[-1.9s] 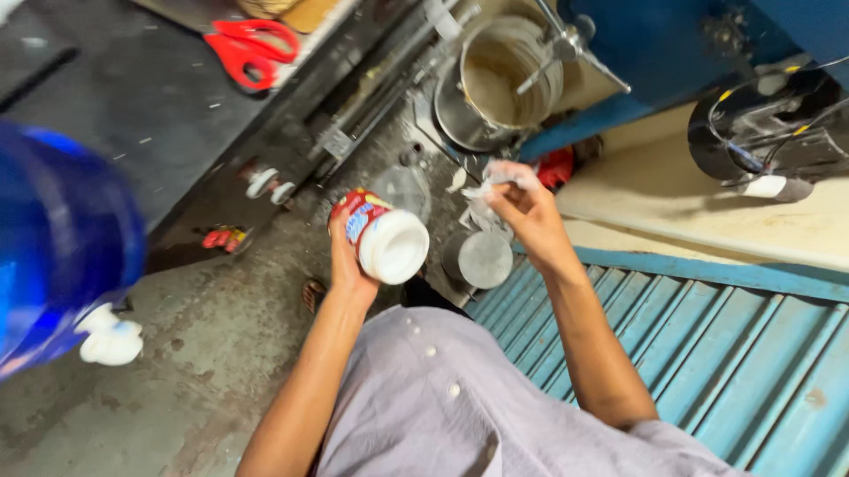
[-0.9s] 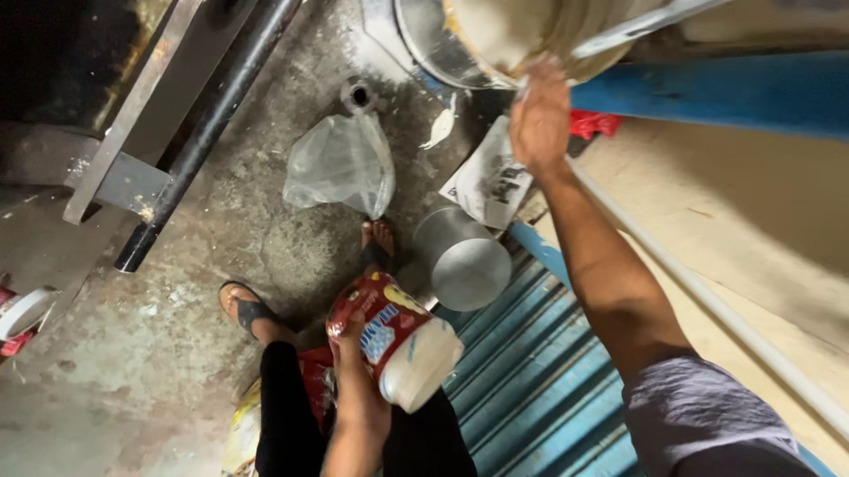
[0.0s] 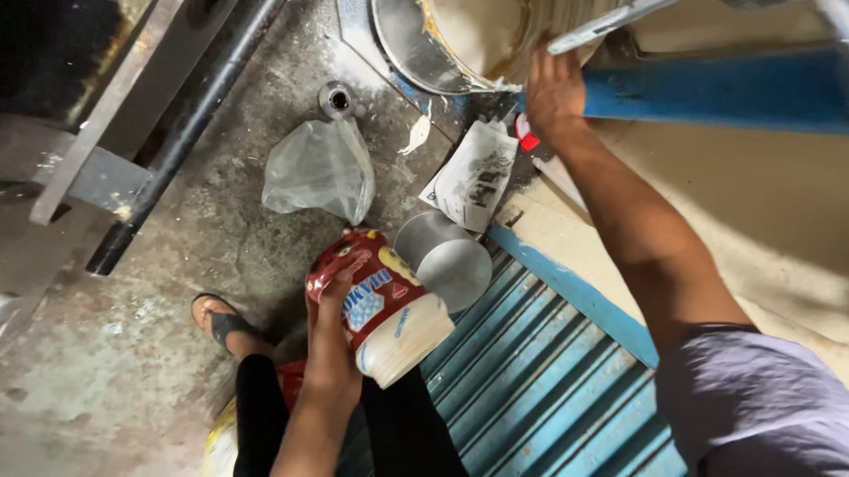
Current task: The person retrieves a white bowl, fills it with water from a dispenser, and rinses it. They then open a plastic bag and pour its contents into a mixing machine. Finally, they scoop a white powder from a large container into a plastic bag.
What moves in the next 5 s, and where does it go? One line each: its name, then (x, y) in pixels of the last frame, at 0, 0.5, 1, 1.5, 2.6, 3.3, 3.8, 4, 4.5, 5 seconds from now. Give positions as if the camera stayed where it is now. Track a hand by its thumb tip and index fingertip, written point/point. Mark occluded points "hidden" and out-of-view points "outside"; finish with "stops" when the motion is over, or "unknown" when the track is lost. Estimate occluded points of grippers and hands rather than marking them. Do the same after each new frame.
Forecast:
white plastic jar with red label: (379, 307) (378, 298) (359, 305) (379, 279) (366, 299) (362, 300) (365, 287) (360, 282) (348, 315) (368, 304)
left hand: (346, 274)/(351, 250) (341, 265)/(340, 247) (318, 269)/(330, 249) (339, 247)/(348, 231) (322, 265)/(338, 245) (317, 266)/(337, 244) (318, 253)/(333, 232) (312, 256)/(332, 235) (295, 283)/(321, 260) (322, 271)/(325, 250)
right hand: (536, 96)/(546, 47) (560, 124)/(566, 75) (422, 51)/(439, 40) (511, 17)/outside (511, 58)/(510, 44) (556, 42)/(544, 58) (551, 86)/(564, 56) (507, 101)/(520, 80) (517, 80)/(519, 73) (557, 38)/(555, 48)

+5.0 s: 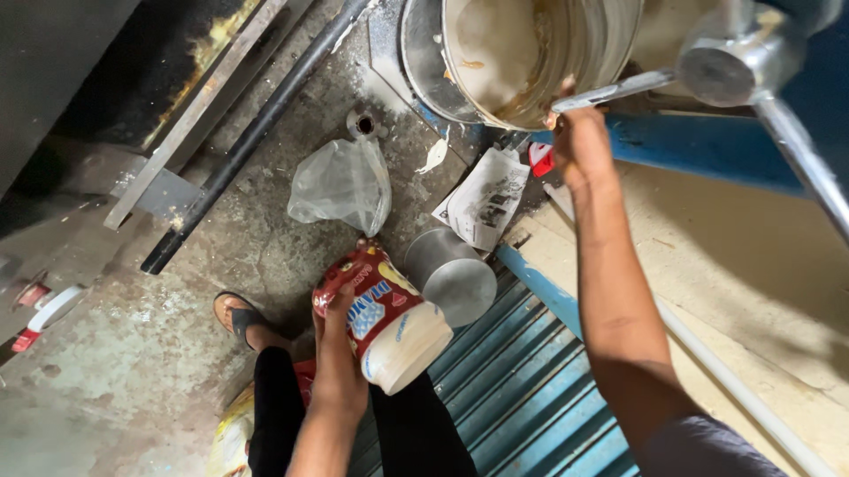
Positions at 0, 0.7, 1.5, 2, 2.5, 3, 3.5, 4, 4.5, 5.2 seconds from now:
white plastic jar with red label: (382, 318) (387, 317) outside outside outside outside outside outside outside outside
left hand: (345, 288)/(347, 268) (347, 290)/(354, 268) outside outside outside outside outside outside outside outside
right hand: (564, 91)/(562, 100) (502, 180)/(518, 126) (348, 416)/(336, 392) outside outside outside outside outside outside outside

